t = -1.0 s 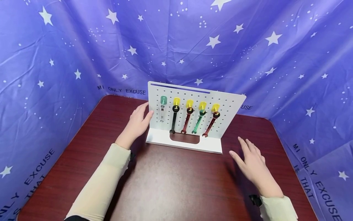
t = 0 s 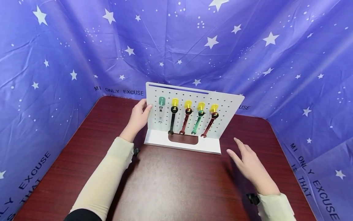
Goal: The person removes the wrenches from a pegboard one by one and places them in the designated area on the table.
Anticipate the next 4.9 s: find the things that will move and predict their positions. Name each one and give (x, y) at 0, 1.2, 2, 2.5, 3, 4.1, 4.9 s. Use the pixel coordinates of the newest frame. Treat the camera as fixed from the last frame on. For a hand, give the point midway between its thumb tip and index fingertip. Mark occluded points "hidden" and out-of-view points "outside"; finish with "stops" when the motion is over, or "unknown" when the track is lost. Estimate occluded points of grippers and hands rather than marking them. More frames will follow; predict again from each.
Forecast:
red combination wrench: (209, 125) (209, 125) (210, 125) (210, 128) (210, 131) (212, 134) (218, 135)
right hand: (235, 145) (220, 130) (213, 126) (212, 128) (213, 129) (213, 129) (220, 130)

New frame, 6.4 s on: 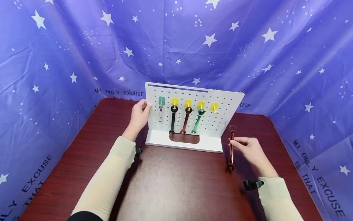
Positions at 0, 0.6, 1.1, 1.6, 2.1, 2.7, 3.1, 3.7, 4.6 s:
red combination wrench: (232, 148) (234, 152) (234, 156) (234, 159) (233, 161) stops
right hand: (234, 142) (236, 145) (236, 149) (234, 153) (233, 156) (233, 158) (234, 159) (236, 156) (227, 139)

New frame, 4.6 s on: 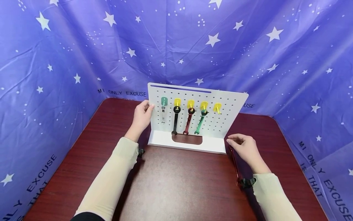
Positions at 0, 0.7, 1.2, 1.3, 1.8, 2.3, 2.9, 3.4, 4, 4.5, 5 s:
green combination wrench: (201, 123) (201, 123) (201, 123) (201, 123) (201, 123) (200, 123) (201, 126) (202, 130) stops
right hand: (231, 140) (219, 133) (210, 127) (208, 127) (204, 122) (204, 122) (205, 125) stops

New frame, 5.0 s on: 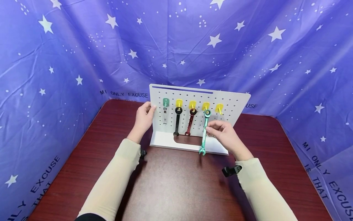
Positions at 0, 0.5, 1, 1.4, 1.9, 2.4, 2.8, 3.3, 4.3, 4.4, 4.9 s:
green combination wrench: (205, 133) (206, 133) (208, 134) (211, 136) (216, 140) (219, 143) (222, 146) (227, 149) (239, 156) (239, 157) (243, 159)
right hand: (209, 128) (210, 128) (211, 130) (215, 132) (220, 136) (223, 139) (226, 142) (230, 145) (242, 152) (243, 152) (246, 155)

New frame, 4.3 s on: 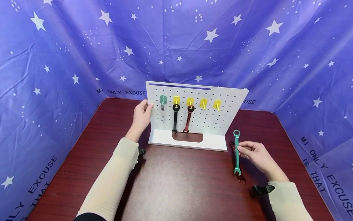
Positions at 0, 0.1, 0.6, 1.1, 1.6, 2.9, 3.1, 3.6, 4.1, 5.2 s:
green combination wrench: (237, 152) (238, 153) (242, 156) (245, 158) (248, 161) (249, 162) (248, 163) (245, 158) stops
right hand: (240, 148) (241, 149) (244, 151) (247, 153) (249, 156) (250, 160) (250, 160) (247, 151) (236, 143) (212, 133)

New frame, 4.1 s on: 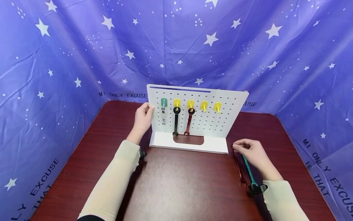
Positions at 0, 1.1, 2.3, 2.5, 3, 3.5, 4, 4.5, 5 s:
red combination wrench: (189, 122) (189, 122) (189, 122) (189, 122) (189, 122) (190, 125) (191, 129) (192, 132) (192, 134)
right hand: (237, 146) (213, 135) (197, 123) (195, 122) (191, 121) (191, 124) (193, 126) stops

